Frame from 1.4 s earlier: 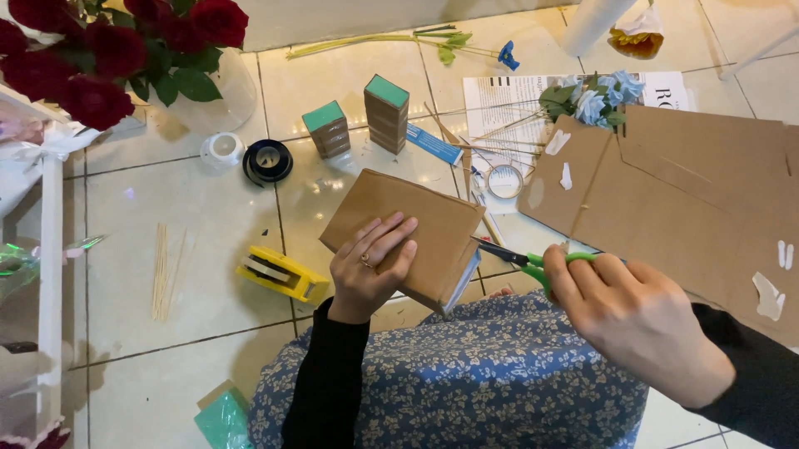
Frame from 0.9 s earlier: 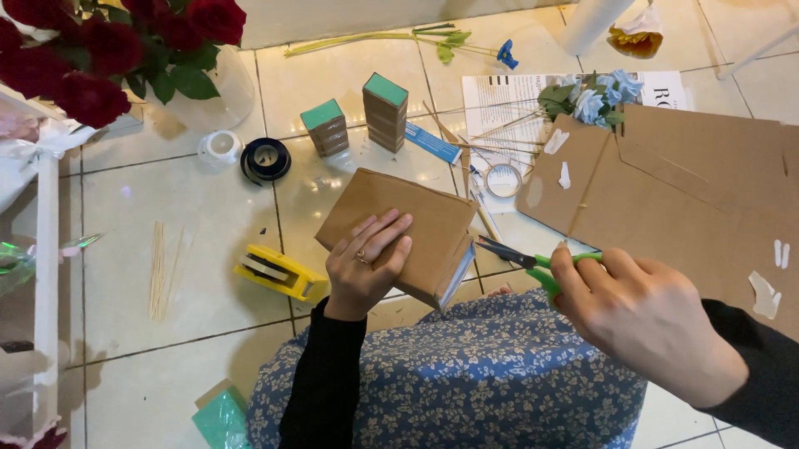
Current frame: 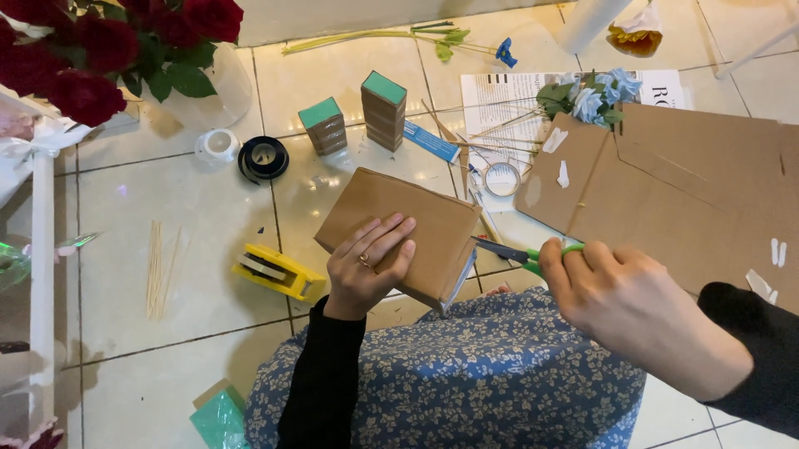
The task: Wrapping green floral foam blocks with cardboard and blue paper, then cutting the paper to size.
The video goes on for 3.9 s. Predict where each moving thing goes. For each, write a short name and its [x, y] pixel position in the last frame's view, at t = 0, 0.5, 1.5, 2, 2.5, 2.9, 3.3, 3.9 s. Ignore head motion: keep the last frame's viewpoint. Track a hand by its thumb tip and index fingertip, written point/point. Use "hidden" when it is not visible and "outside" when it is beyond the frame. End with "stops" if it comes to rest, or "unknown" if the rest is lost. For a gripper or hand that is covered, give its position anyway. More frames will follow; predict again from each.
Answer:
green-handled scissors: [527, 257] [529, 257] [516, 254] [518, 251] [520, 247] [524, 240] [514, 228] [481, 234]
folded cardboard piece with blue printed inside: [399, 234] [403, 237] [398, 234] [395, 233] [397, 235] [414, 246] [392, 195] [373, 178]
left hand: [414, 243]/[413, 247] [413, 243]/[413, 249] [400, 240]/[403, 240] [402, 240]/[401, 241] [404, 243]/[405, 244] [413, 258]/[416, 231] [364, 213]/[308, 172] [339, 214]/[322, 189]
right hand: [574, 270]/[555, 242] [590, 263]/[551, 239] [560, 264]/[549, 247] [573, 257]/[556, 248] [571, 254]/[561, 252] [553, 266]/[550, 250] [534, 253]/[519, 232] [479, 267]/[474, 254]

